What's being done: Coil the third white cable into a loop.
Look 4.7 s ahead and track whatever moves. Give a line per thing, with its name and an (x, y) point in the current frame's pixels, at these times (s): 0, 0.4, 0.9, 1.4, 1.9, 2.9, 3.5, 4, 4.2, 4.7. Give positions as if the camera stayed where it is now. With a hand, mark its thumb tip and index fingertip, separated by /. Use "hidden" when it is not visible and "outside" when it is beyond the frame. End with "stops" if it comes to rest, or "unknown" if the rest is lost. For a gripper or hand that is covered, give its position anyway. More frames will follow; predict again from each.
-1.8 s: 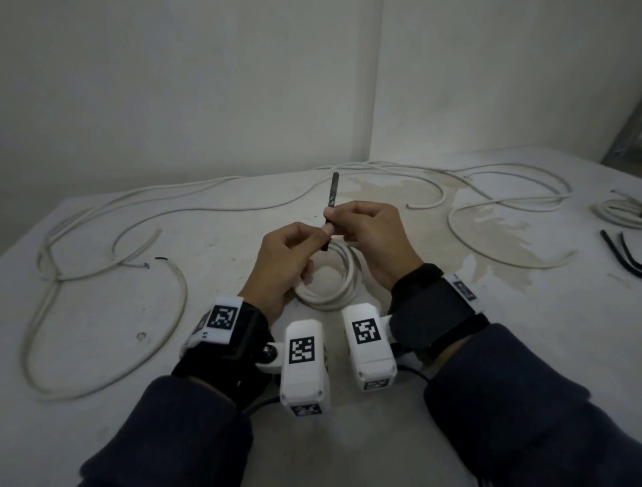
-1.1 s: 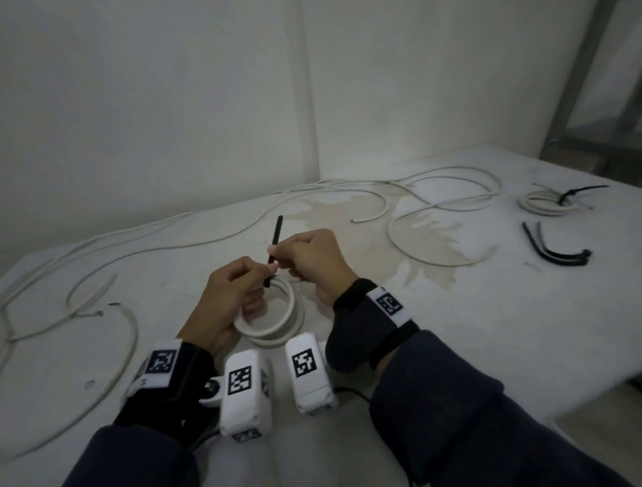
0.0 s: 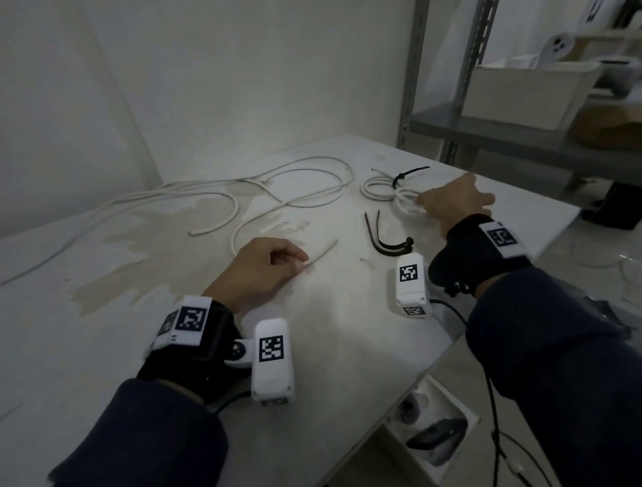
long white cable: (281, 206) (277, 207) (273, 209) (272, 240) (242, 259) (101, 182) (6, 318) (146, 293) (117, 273) (65, 310)
left hand: (302, 263)/(307, 260) (276, 260)/(289, 263) (225, 268)/(227, 259) (206, 388)/(224, 384) (147, 327)/(156, 329) outside outside outside outside/(6, 367) outside
right hand: (420, 196)/(452, 189) (389, 233)/(393, 223) (310, 209)/(326, 233) (223, 299)/(235, 268) (211, 255)/(217, 252) (189, 207)/(170, 207) (69, 225)/(83, 249) (13, 259)/(1, 242) outside (60, 262)/(46, 262)

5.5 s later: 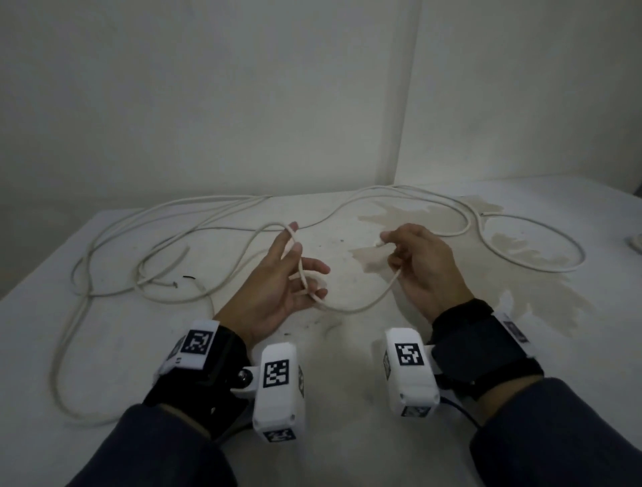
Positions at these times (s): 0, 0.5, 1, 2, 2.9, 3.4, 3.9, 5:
long white cable: (326, 304) (340, 291) (343, 266) (342, 276) (333, 273) (333, 267) (345, 267) (331, 287)
left hand: (300, 243)/(307, 225) (338, 254)/(345, 268) (326, 252)/(339, 253) (306, 235)/(321, 244) (330, 260)/(342, 252) (310, 248)/(317, 249) (336, 264)/(338, 268) (336, 252)/(352, 271)
right hand: (381, 239)/(397, 232) (338, 269)/(350, 257) (372, 226)/(362, 235) (372, 240)/(389, 249) (333, 261)/(332, 226) (340, 263)/(348, 233) (370, 236)/(358, 234) (326, 275)/(324, 252)

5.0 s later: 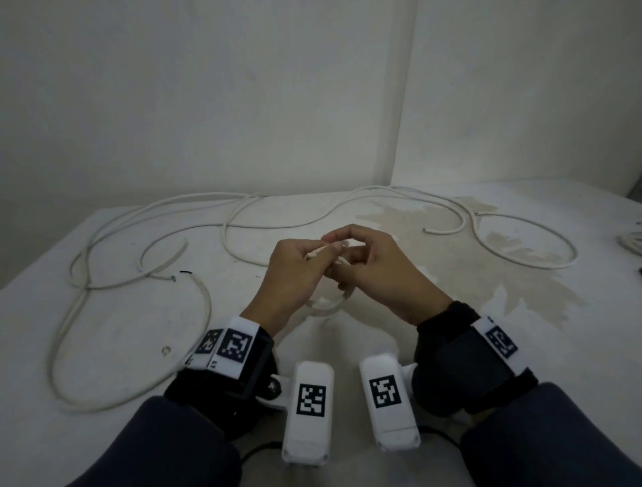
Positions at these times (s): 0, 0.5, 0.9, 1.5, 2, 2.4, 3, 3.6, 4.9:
long white cable: (329, 279) (331, 271) (329, 270) (354, 254) (345, 275) (344, 277) (346, 268) (330, 273) (348, 279)
left hand: (334, 245)/(350, 263) (329, 221)/(322, 227) (308, 221)/(319, 233) (306, 243)/(309, 230) (317, 245)/(326, 229) (333, 238)/(349, 241) (332, 234)/(349, 229) (315, 235)/(323, 249) (321, 244)/(333, 222)
right hand: (323, 267)/(322, 246) (328, 254)/(355, 257) (337, 235)/(332, 251) (382, 224)/(370, 234) (347, 240)/(347, 261) (344, 236)/(350, 215) (347, 255)/(359, 259) (337, 231)/(336, 249) (353, 234)/(369, 264)

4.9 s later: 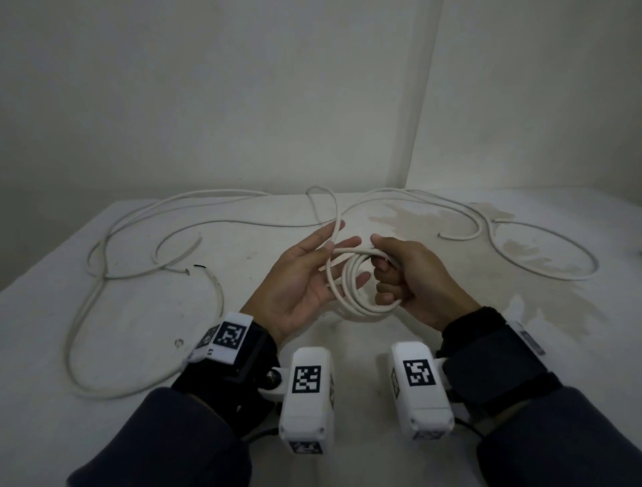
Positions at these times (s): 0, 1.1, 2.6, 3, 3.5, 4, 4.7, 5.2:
long white cable: (362, 281) (364, 292) (343, 280) (329, 262) (344, 259) (351, 239) (376, 239) (368, 244)
left hand: (336, 244)/(349, 223) (357, 276)/(381, 253) (347, 235)/(349, 262) (308, 219)/(321, 228) (316, 222)/(333, 232) (373, 266)/(376, 266) (329, 238)/(338, 230) (329, 231)/(347, 217)
right hand: (369, 236)/(385, 266) (361, 237)/(362, 255) (400, 216)/(402, 227) (357, 252)/(368, 256) (366, 233)/(359, 230) (382, 212)/(381, 209) (411, 222)/(411, 218) (400, 225)/(400, 222)

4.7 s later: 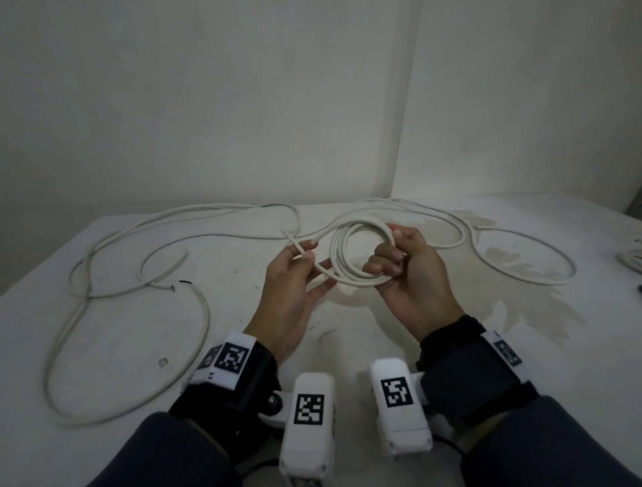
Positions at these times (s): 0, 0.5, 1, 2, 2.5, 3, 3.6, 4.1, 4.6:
long white cable: (360, 251) (352, 256) (341, 266) (333, 272) (336, 279) (337, 281) (339, 292) stops
left hand: (314, 251)/(323, 242) (313, 245)/(330, 230) (313, 243)/(333, 234) (315, 249)/(320, 250) (316, 250)/(332, 248) (324, 252)/(325, 256) (324, 262)/(328, 264) (331, 264)/(337, 259) (325, 254)/(325, 261)
right hand: (394, 233)/(393, 230) (383, 236)/(382, 233) (358, 249)/(348, 232) (351, 247)/(350, 246) (342, 247)/(334, 246) (357, 251)/(347, 249) (347, 254)/(340, 257) (343, 261)/(336, 263) (347, 260)/(333, 245)

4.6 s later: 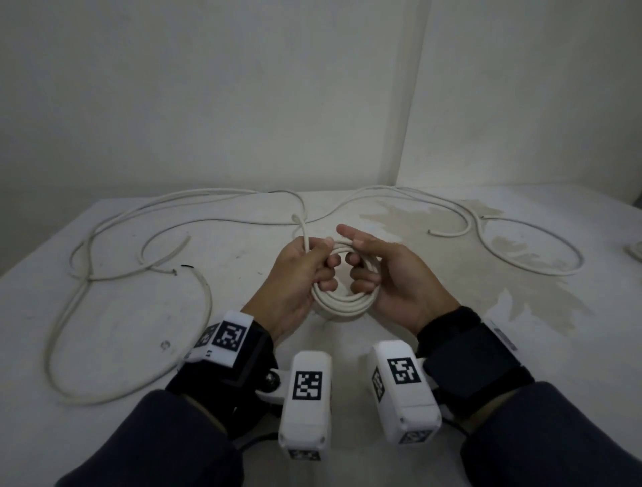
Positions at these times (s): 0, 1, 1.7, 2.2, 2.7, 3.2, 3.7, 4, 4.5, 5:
long white cable: (345, 278) (369, 262) (352, 290) (348, 275) (339, 257) (366, 252) (368, 248) (358, 273) (357, 279) (333, 292)
left hand: (331, 239)/(330, 246) (301, 235)/(318, 241) (344, 242)/(364, 257) (332, 232)/(353, 237) (310, 222)/(328, 229) (326, 229)/(341, 226) (310, 239)/(295, 224) (314, 231)/(323, 210) (341, 237)/(367, 239) (344, 230)/(336, 278)
right hand: (352, 245)/(339, 231) (386, 228)/(410, 238) (354, 247)/(363, 235) (348, 261)/(367, 249) (348, 232)/(335, 238) (384, 209)/(386, 236) (391, 209)/(388, 223) (361, 227)/(355, 236) (354, 231)/(364, 209) (345, 244)/(343, 258)

